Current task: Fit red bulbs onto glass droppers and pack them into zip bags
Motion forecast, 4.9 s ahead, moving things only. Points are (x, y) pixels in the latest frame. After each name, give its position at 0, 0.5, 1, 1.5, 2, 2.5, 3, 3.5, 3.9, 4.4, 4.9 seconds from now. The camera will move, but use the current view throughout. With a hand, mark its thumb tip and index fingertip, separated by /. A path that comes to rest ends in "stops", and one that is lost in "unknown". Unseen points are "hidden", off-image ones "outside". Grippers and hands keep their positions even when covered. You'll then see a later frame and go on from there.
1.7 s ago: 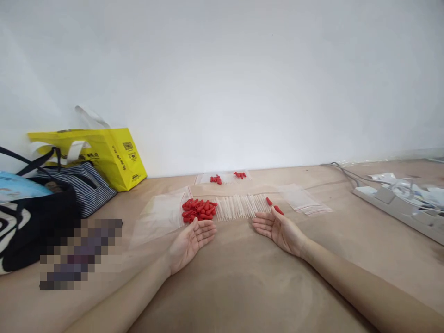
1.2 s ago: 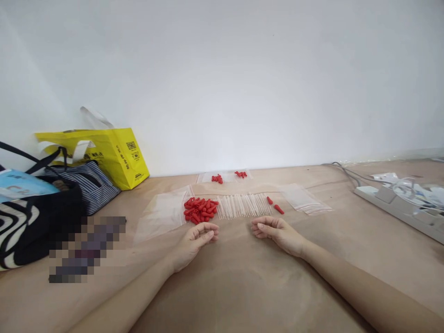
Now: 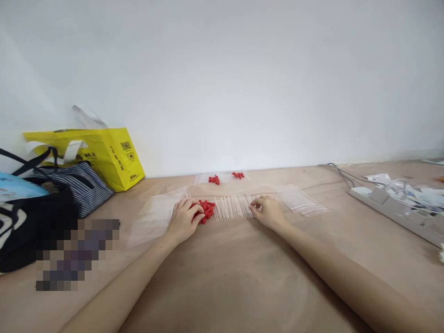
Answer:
red rubber bulb: hidden (229, 237) (227, 235) (224, 223) (224, 225) (225, 228) stops
clear glass dropper tube: hidden hidden (249, 208) (244, 220) (238, 226) stops
left hand: (203, 213)/(203, 214) (229, 238)/(230, 237) (227, 236)/(229, 238) (224, 226)/(229, 223) (227, 227)/(230, 226) (228, 229)/(231, 229) (233, 232)/(235, 233) (230, 231)/(231, 227) (231, 232)/(232, 234) stops
right hand: (253, 207)/(251, 208) (245, 205)/(248, 204) (246, 202)/(248, 204) (248, 225)/(242, 226) (242, 231)/(237, 232) (242, 231)/(235, 229) (244, 232)/(236, 233) stops

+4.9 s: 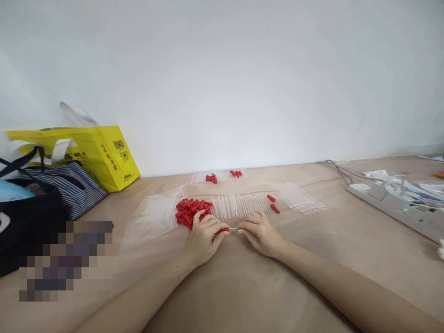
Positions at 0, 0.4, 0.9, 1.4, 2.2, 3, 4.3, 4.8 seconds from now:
red rubber bulb: (224, 230) (265, 181) (276, 194) stops
red rubber bulb: (271, 198) (271, 198) (271, 198) (270, 197) (242, 226) (246, 226) stops
clear glass dropper tube: (235, 228) (275, 190) (283, 202) (284, 204) (287, 208) stops
clear glass dropper tube: hidden hidden hidden hidden hidden (228, 205) (232, 225) (232, 227)
left hand: (228, 231)/(229, 233) (223, 229)/(226, 216) (224, 232)/(227, 232) (224, 231)/(225, 233) (206, 201)/(202, 204) (227, 201)/(221, 200) (219, 227)/(226, 229) (219, 228)/(227, 230)
right hand: (241, 231)/(237, 232) (274, 195)/(272, 198) (283, 203)/(284, 207) (271, 197)/(274, 202) (245, 229)/(239, 224) (246, 230)/(239, 227) (245, 227)/(239, 226) (244, 229)/(239, 229)

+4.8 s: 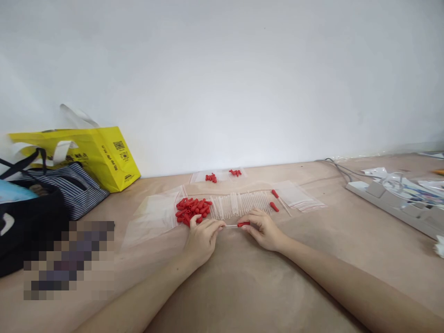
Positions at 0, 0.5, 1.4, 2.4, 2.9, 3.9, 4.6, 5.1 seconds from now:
left hand: (218, 227)/(226, 229) (226, 231)/(231, 231) (227, 233)/(230, 237) (229, 232)/(233, 236) (227, 230)/(231, 232) (228, 233)/(230, 238) (227, 229)/(229, 232) (228, 226)/(230, 230)
right hand: (243, 227)/(238, 228) (244, 229)/(239, 230) (243, 234)/(240, 235) (238, 234)/(240, 234) (239, 234)/(239, 231) (236, 236)/(238, 235) (237, 240)/(236, 230) (238, 231)/(236, 216)

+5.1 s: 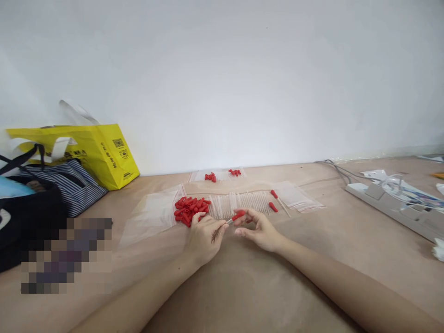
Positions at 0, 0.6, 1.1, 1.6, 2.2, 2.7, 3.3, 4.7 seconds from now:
red rubber bulb: (239, 216) (280, 176) (270, 193) stops
red rubber bulb: (273, 207) (273, 207) (273, 207) (273, 207) (246, 218) (244, 225) (244, 226) (239, 227)
clear glass dropper tube: (228, 223) (275, 187) (277, 203) (279, 205) stops
clear glass dropper tube: hidden hidden hidden hidden hidden (225, 204) (228, 222) (230, 229)
left hand: (226, 226)/(229, 230) (221, 222)/(222, 224) (221, 225)/(218, 228) (221, 225)/(218, 228) (215, 204)/(215, 205) (222, 199)/(218, 198) (223, 226)/(226, 227) (225, 229)/(228, 231)
right hand: (236, 230)/(234, 215) (275, 181)/(274, 186) (271, 196)/(274, 195) (271, 204)/(275, 209) (248, 220)/(249, 221) (242, 230)/(237, 223) (248, 230)/(240, 223) (237, 232)/(235, 234)

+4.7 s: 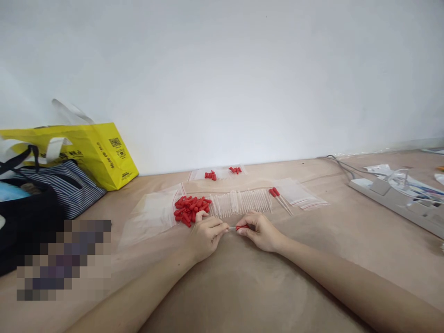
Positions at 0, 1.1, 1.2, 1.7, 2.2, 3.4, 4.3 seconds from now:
red rubber bulb: (241, 227) (242, 227) (242, 226) (243, 225) (243, 228) (281, 191) hidden
clear glass dropper tube: (232, 228) (231, 229) (232, 228) (232, 228) (233, 229) (290, 205) hidden
left hand: (226, 228)/(230, 231) (228, 230)/(232, 233) (228, 229)/(232, 231) (229, 228)/(232, 230) (231, 229)/(233, 233) (223, 229)/(221, 231) (204, 208)/(201, 206)
right hand: (238, 231)/(236, 233) (235, 231)/(235, 234) (235, 230)/(233, 232) (236, 230)/(239, 229) (234, 233)/(240, 233) (276, 191)/(279, 188) (268, 196)/(272, 202)

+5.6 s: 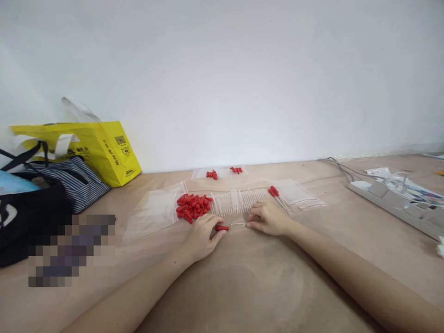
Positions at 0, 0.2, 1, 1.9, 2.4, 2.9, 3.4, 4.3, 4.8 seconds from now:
red rubber bulb: (222, 228) (224, 228) (222, 222) (222, 224) (224, 226) (224, 229) (223, 227) (235, 198) (269, 192)
clear glass dropper tube: (239, 224) (237, 224) (236, 219) (232, 223) (233, 226) (232, 229) (234, 225) (247, 202) (275, 201)
left hand: (224, 231)/(226, 227) (226, 229)/(229, 229) (222, 224)/(227, 222) (223, 224)/(225, 226) (225, 226)/(227, 229) (226, 229)/(228, 232) (227, 227)/(226, 229) (222, 223)/(221, 208) (213, 217)/(215, 214)
right hand: (248, 226)/(251, 225) (243, 228)/(245, 225) (244, 217)/(242, 220) (240, 225)/(237, 227) (239, 228)/(236, 231) (238, 229)/(234, 234) (238, 225)/(237, 229) (251, 202)/(250, 208) (273, 198)/(275, 200)

